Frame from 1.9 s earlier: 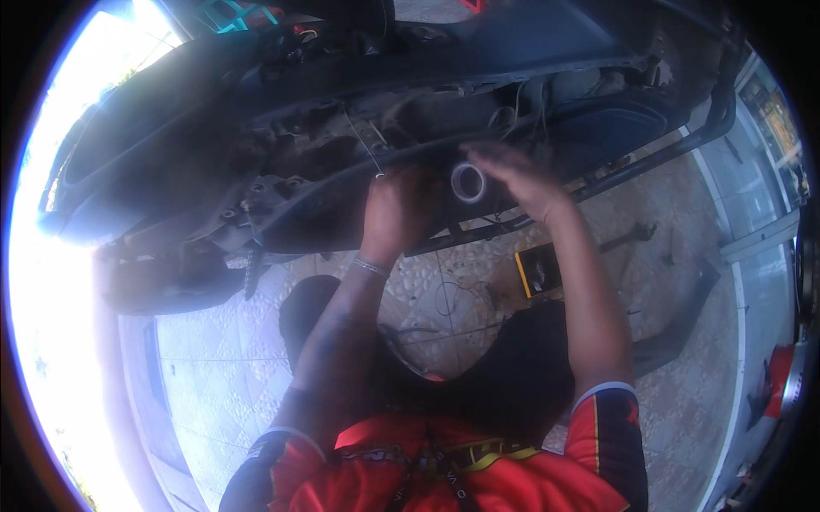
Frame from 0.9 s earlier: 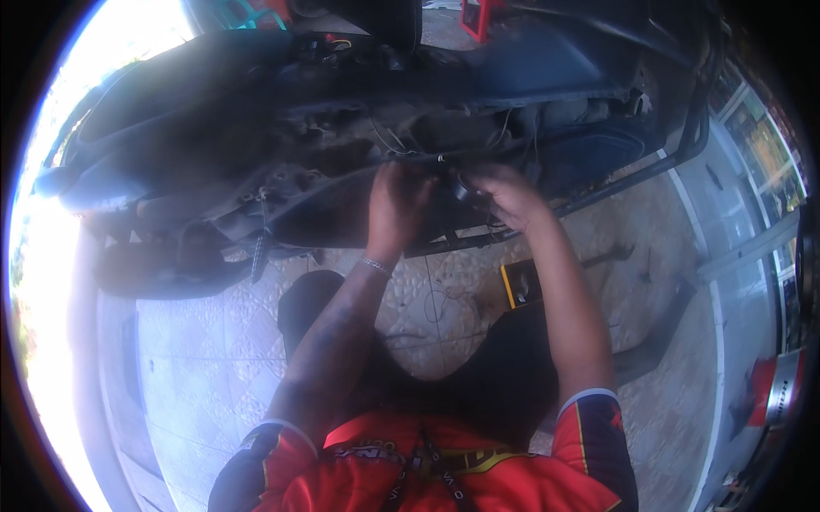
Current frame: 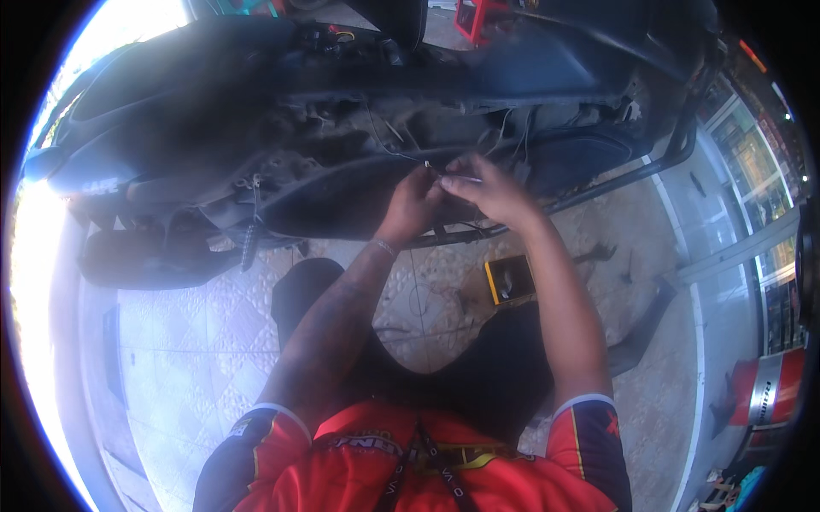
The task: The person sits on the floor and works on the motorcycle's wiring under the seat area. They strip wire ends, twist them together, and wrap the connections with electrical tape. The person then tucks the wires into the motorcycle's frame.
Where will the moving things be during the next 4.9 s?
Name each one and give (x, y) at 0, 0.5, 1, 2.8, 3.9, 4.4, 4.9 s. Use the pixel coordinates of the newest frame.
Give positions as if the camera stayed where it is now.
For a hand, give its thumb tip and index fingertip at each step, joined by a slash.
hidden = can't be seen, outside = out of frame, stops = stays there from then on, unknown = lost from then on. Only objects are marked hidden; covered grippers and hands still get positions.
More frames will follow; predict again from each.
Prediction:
roll of black electrical tape: (461, 183) (465, 186) hidden (462, 196) (477, 209) (481, 211) hidden
black wire harness with ring terminal: (429, 168) (434, 172) (439, 178) (427, 185) (429, 184) stops
left hand: (442, 183)/(439, 181) (448, 189)/(446, 185) (455, 203)/(452, 192) (440, 196)/(433, 193) (445, 197)/(438, 188) stops
right hand: (444, 188)/(453, 172) (461, 198)/(463, 174) (456, 192)/(465, 187) (451, 204)/(460, 190) (461, 199)/(453, 190) (466, 189)/(459, 189) (453, 196)/(465, 193)

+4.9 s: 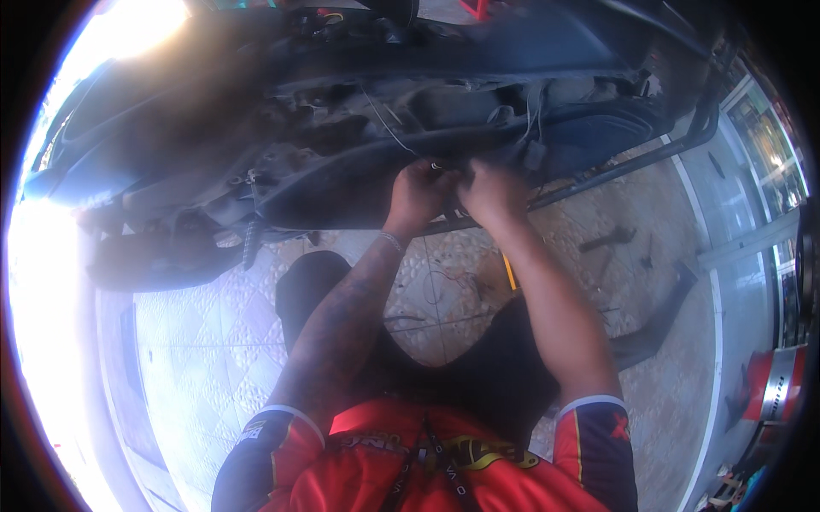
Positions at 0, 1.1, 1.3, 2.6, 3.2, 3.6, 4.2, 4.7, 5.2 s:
black wire harness with ring terminal: (439, 169) (439, 166) (444, 164) (470, 116) (451, 113) (436, 101) (424, 91) (441, 75) (412, 88)
left hand: (454, 175)/(450, 168) (453, 170)/(447, 167) (459, 169)/(452, 169) (444, 160)/(429, 150) (432, 160)/(403, 139) (430, 165)/(399, 141) (430, 162)/(393, 129) (438, 149)/(402, 112) (437, 145)/(400, 106)
right hand: (461, 180)/(473, 176) (546, 220)/(553, 221) (535, 318)/(545, 317) (477, 130)/(484, 119) (443, 130)/(466, 102) (443, 121)/(456, 91) (471, 123)/(473, 103) (485, 119)/(499, 98) (448, 121)/(466, 95)

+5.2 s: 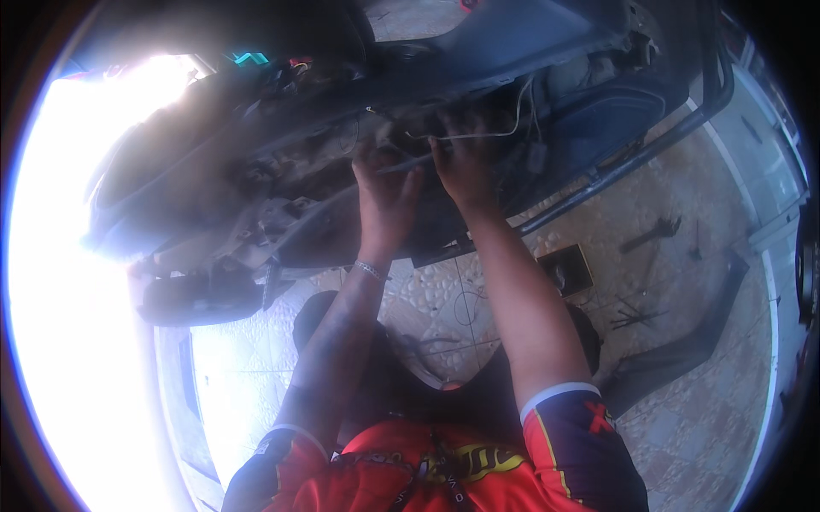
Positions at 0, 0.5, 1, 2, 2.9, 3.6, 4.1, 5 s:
left hand: (417, 172)/(370, 140) (412, 170)/(367, 140) (424, 158)/(399, 132) (425, 140)/(410, 121) stops
right hand: (433, 141)/(442, 109) (416, 139)/(449, 116) (415, 133)/(448, 115) (459, 125)/(456, 111) (448, 121)/(466, 119) (448, 131)/(462, 113) (441, 126)/(458, 104) (443, 126)/(457, 111)

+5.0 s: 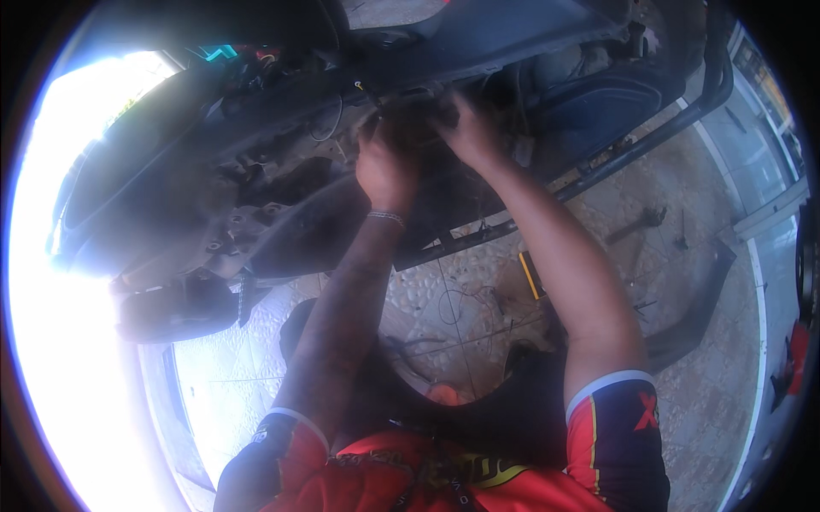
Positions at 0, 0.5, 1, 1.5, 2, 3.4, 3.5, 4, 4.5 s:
black wire harness with ring terminal: (369, 96) (358, 100) (343, 99) (329, 99) (342, 100) (364, 100) stops
black zip tie: hidden hidden hidden (614, 313) hidden (480, 144) (484, 140) (465, 135) (433, 133)
left hand: (410, 128)/(395, 116) (413, 129)/(396, 117) (399, 124)/(382, 113) (394, 121)/(372, 109) (408, 128)/(386, 121) (416, 129)/(401, 122) stops
right hand: (430, 120)/(444, 105) (439, 118)/(442, 90) (537, 230)/(540, 215) (603, 322)/(607, 327) (604, 330)/(608, 332) (478, 145)/(478, 141) (483, 141)/(490, 137) (473, 142)/(485, 141) (445, 136)/(456, 139)

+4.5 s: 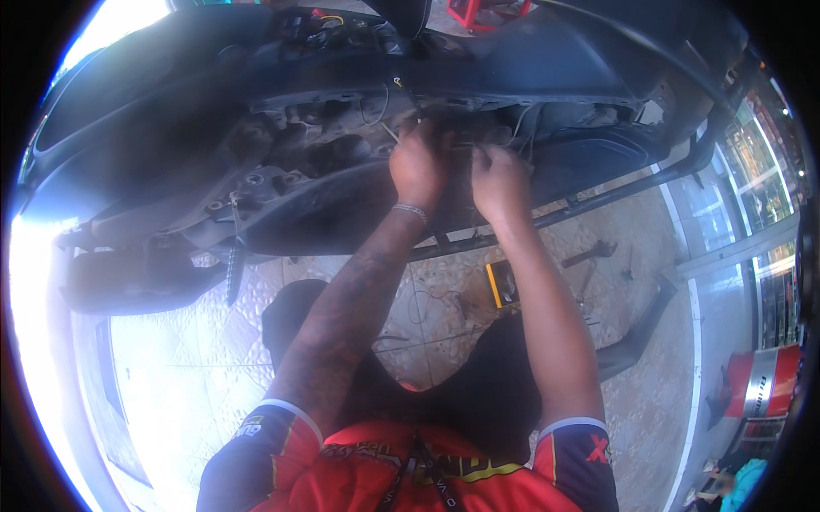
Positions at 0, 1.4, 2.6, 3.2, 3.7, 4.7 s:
black wire harness with ring terminal: (407, 93) (408, 94) (389, 99) (401, 100) stops
right hand: (478, 152)/(482, 156) (457, 151)/(453, 144) (462, 126)/(445, 119) (469, 122)/(449, 113) (470, 121)/(449, 115) (468, 109)/(454, 107)

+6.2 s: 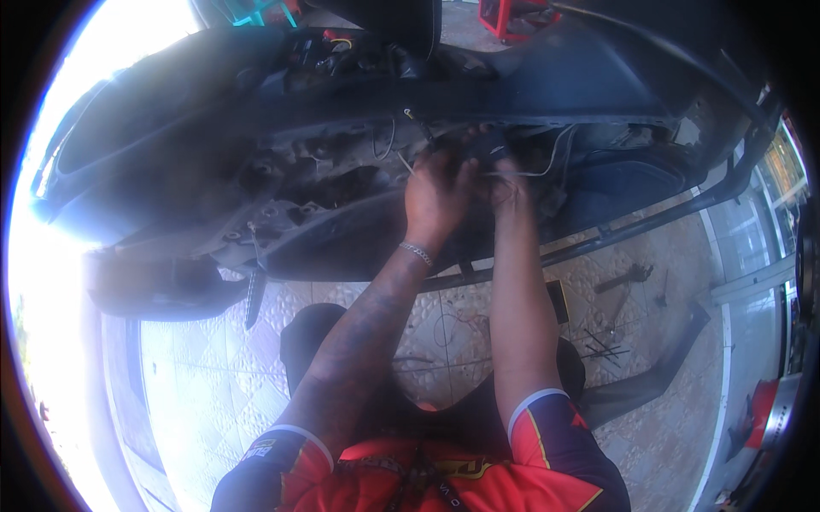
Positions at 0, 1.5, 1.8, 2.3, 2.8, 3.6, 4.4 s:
left hand: (472, 165)/(457, 155) (468, 164)/(454, 157) (469, 162)/(453, 154) (468, 158)/(451, 148) (465, 159)/(450, 142) (471, 156)/(450, 146) (471, 156)/(462, 133)
right hand: (487, 126)/(474, 127) (492, 141)/(476, 128) (511, 146)/(473, 127) (486, 143)/(466, 129) (504, 164)/(481, 139) (501, 141)/(466, 129) (502, 144)/(469, 129)

